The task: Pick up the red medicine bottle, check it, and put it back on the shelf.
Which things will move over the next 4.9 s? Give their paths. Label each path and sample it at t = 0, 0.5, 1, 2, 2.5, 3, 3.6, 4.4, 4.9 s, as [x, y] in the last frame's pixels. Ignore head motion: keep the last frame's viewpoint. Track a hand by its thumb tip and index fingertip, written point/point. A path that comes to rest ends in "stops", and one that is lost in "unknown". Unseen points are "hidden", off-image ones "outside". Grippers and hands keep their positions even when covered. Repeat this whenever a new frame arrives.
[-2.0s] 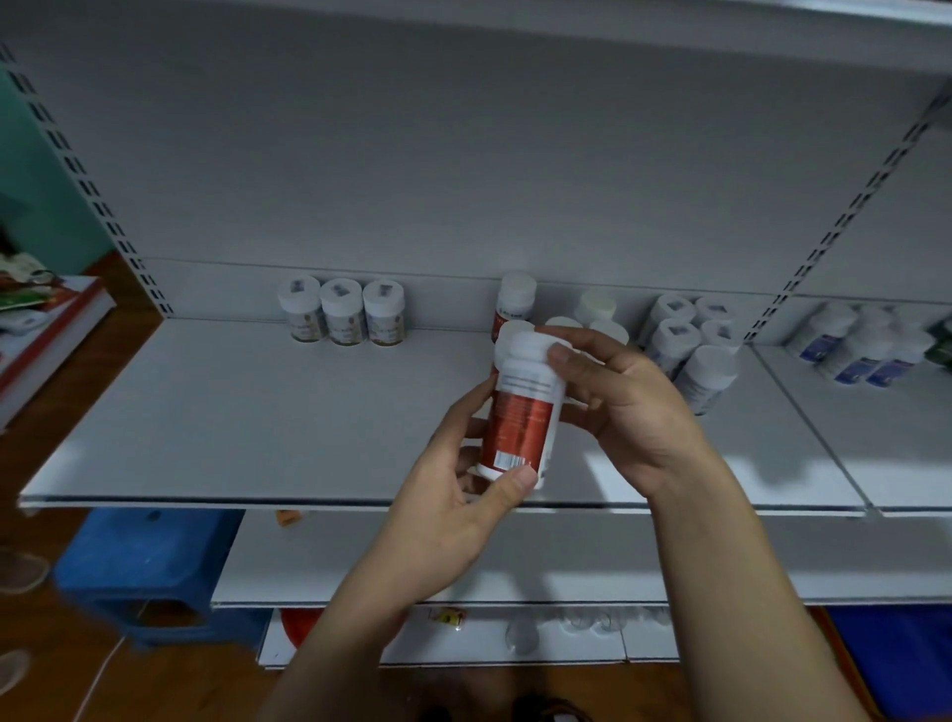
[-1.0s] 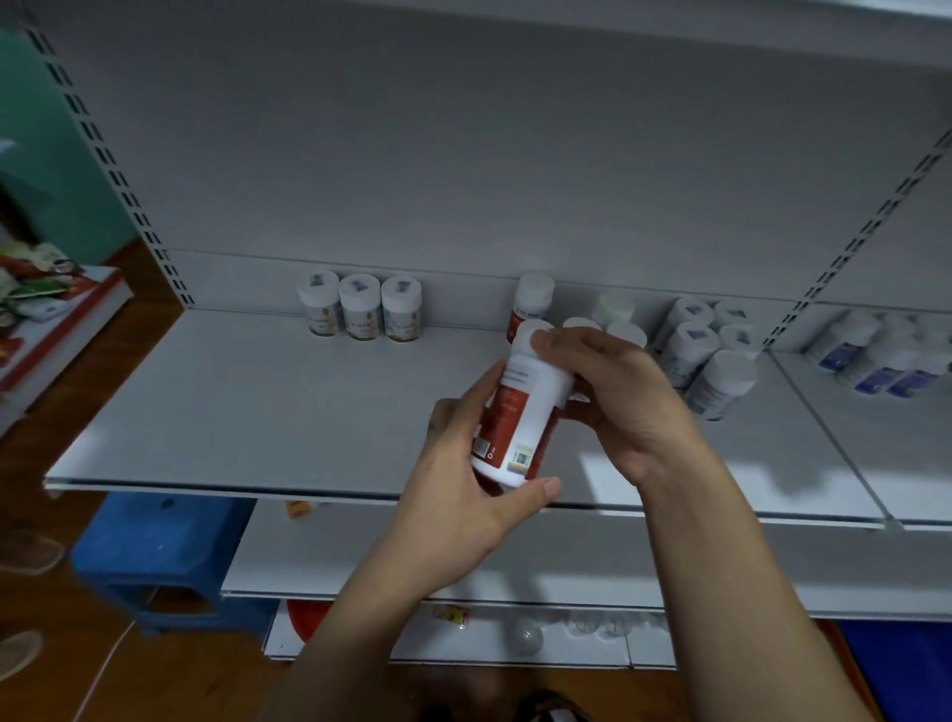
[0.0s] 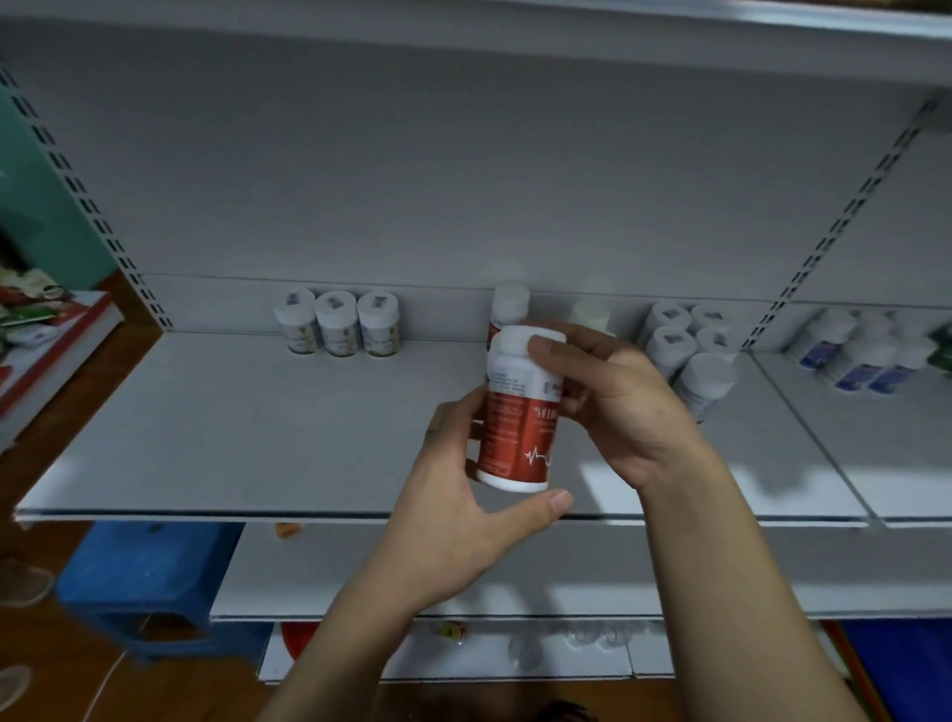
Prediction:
red-label medicine bottle: [521, 409] [517, 399] [493, 417] [563, 269] [544, 314] [536, 325] [550, 320] stops
red-label medicine bottle: [507, 308] [507, 308] [507, 308] [507, 308] [507, 308] [507, 308] [504, 314] [564, 294] [716, 410]
left hand: [574, 500]/[516, 389] [554, 482]/[498, 381] [521, 483]/[479, 398] [498, 370]/[471, 319] [512, 368]/[484, 326] [503, 372]/[481, 324] [480, 381]/[455, 329] [538, 365]/[495, 300] [754, 464]/[707, 365]
right hand: [530, 353]/[515, 336] [546, 346]/[521, 323] [496, 347]/[494, 366] [557, 235]/[571, 214] [538, 298]/[552, 277] [536, 321]/[551, 303] [499, 302]/[514, 279] [560, 258]/[554, 232] [718, 349]/[715, 336]

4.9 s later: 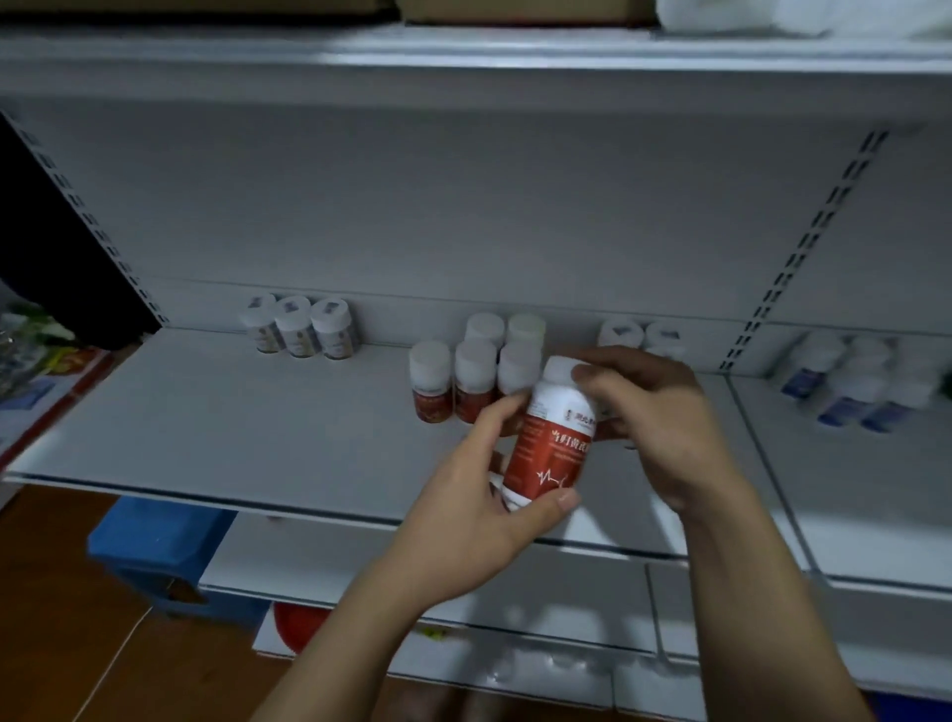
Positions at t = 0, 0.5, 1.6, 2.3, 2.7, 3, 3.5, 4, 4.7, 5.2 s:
red-label medicine bottle: [552, 436] [618, 450] [608, 441] [599, 442] [590, 426] [576, 428] [537, 432] [538, 429] [455, 387] [383, 295]
left hand: [578, 497]/[542, 388] [709, 579]/[618, 403] [628, 498]/[605, 419] [654, 532]/[597, 409] [600, 473]/[574, 396] [581, 467]/[558, 399] [565, 477]/[516, 401] [499, 429]/[532, 423] [480, 437]/[448, 376] [398, 361]/[354, 295]
right hand: [572, 372]/[563, 358] [647, 386]/[619, 369] [655, 385]/[624, 366] [644, 392]/[625, 367] [642, 362]/[614, 351] [618, 380]/[600, 353] [560, 363]/[564, 367] [553, 377]/[560, 357] [468, 343]/[485, 328] [374, 252]/[395, 230]

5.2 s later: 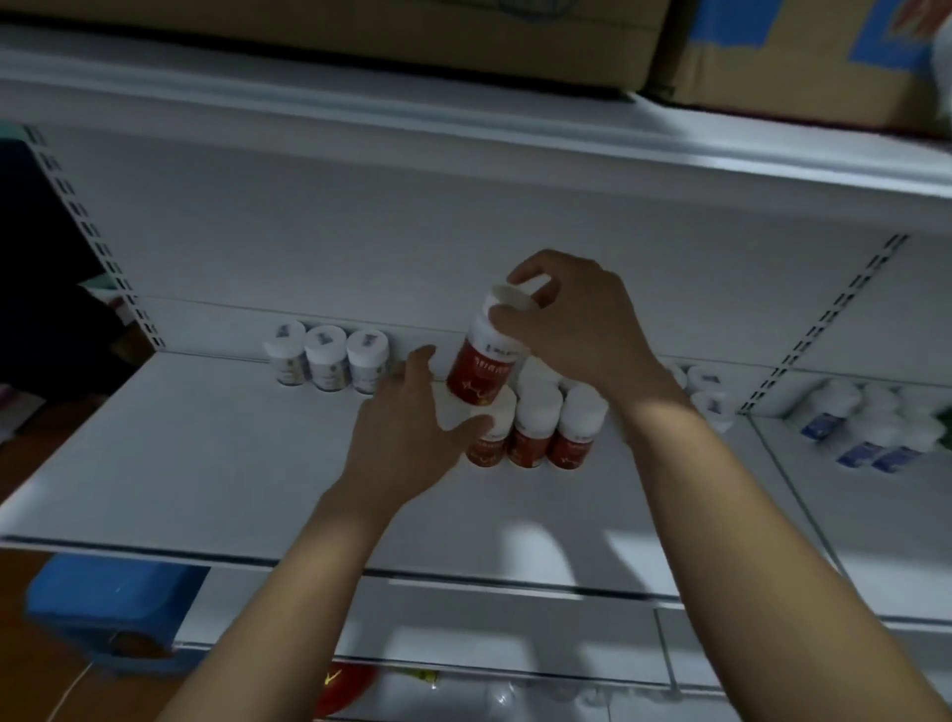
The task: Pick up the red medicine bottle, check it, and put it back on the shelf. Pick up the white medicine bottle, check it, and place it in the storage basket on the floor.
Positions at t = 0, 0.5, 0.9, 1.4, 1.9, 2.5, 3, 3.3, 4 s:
red-label medicine bottle: [489, 347] [487, 354] [480, 385] [498, 370] stops
white medicine bottle with plain cap: hidden hidden [683, 450] [683, 450] [724, 463] [766, 477] [807, 505] [946, 606] outside
left hand: [491, 413]/[435, 339] [445, 451]/[412, 384] [449, 454]/[425, 389] [490, 444]/[467, 391] [617, 477]/[586, 432] [707, 492]/[676, 426] [743, 536]/[696, 465] [829, 586]/[764, 498] outside
right hand: [491, 304]/[504, 279] [471, 338]/[488, 307] [480, 373]/[504, 359] [483, 366]/[510, 346] [640, 435]/[653, 408] [699, 444]/[730, 421] [727, 468]/[748, 448] [824, 530]/[808, 508] outside

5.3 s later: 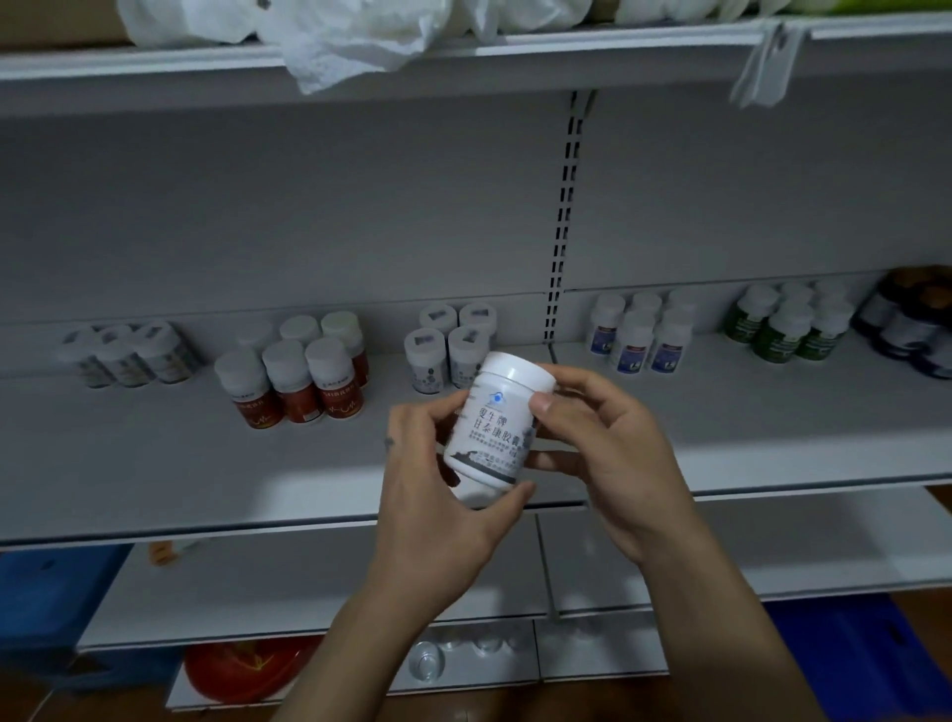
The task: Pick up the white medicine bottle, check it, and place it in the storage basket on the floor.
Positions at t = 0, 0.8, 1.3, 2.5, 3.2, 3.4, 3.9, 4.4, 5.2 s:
white medicine bottle with plain cap: [495, 429] [524, 430] [543, 427] [479, 486] [445, 496] [532, 585] outside hidden hidden
left hand: [531, 491]/[480, 406] [542, 485]/[517, 400] [589, 505]/[530, 400] [488, 538]/[478, 456] [461, 541]/[479, 474] [512, 593]/[544, 509] outside unknown
right hand: [528, 402]/[524, 378] [542, 469]/[535, 369] [563, 418]/[519, 404] [498, 537]/[496, 451] [448, 513]/[494, 473] [516, 590]/[582, 557] outside unknown

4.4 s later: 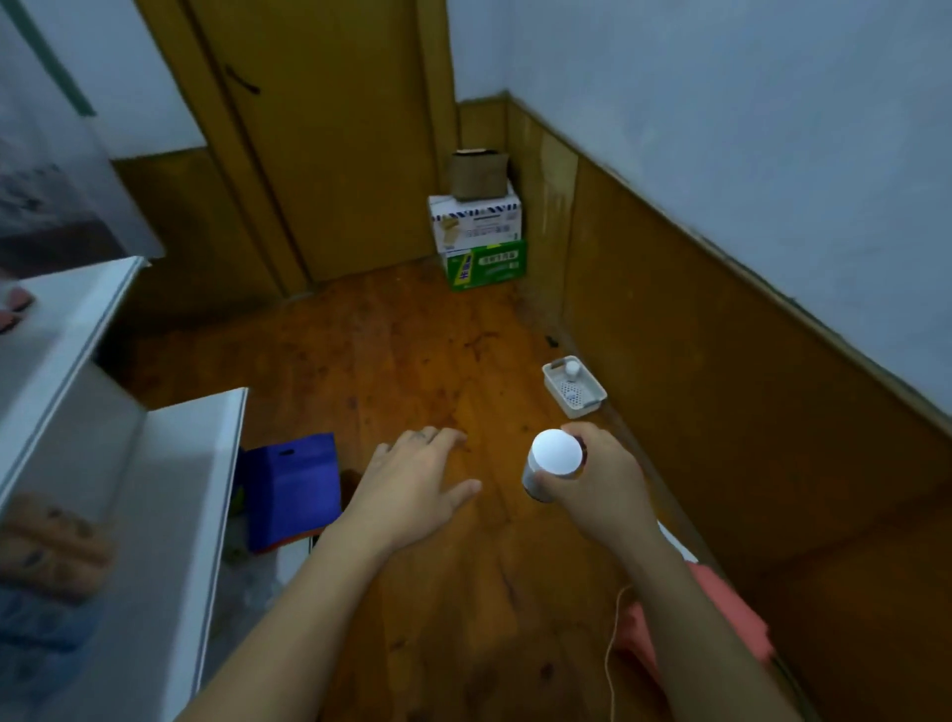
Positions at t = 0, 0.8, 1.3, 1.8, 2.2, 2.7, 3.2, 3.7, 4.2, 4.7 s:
white medicine bottle with plain cap: [550, 464] [506, 282] [572, 228] [588, 243] [576, 315] [574, 370] [573, 371] [572, 360] stops
left hand: [484, 472]/[470, 421] [474, 287]/[476, 270] [544, 229]/[544, 221] [565, 234]/[566, 232] [556, 296]/[558, 293] [556, 355]/[561, 347] [557, 358]/[562, 351] [558, 349]/[562, 342] [556, 283]/[561, 274] [526, 132]/[531, 119]
right hand: [532, 473]/[559, 432] [501, 295]/[528, 273] [564, 235]/[593, 225] [579, 249]/[599, 248] [570, 319]/[585, 318] [572, 374]/[586, 370] [574, 378]/[582, 376] [571, 356]/[582, 351] [569, 285]/[580, 276] [537, 145]/[549, 136]

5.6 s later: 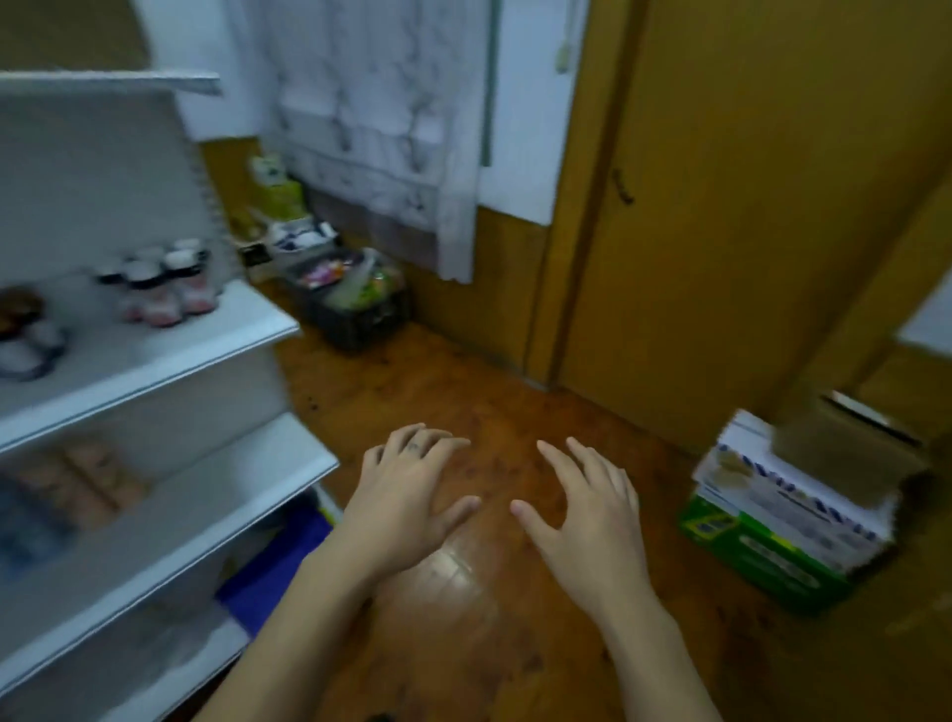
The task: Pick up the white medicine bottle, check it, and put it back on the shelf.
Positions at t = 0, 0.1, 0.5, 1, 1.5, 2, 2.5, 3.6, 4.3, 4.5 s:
left hand: [486, 486]/[475, 425] [394, 498]/[381, 436] outside outside outside outside outside unknown
right hand: [511, 488]/[539, 427] [419, 492]/[446, 422] outside outside outside outside outside unknown

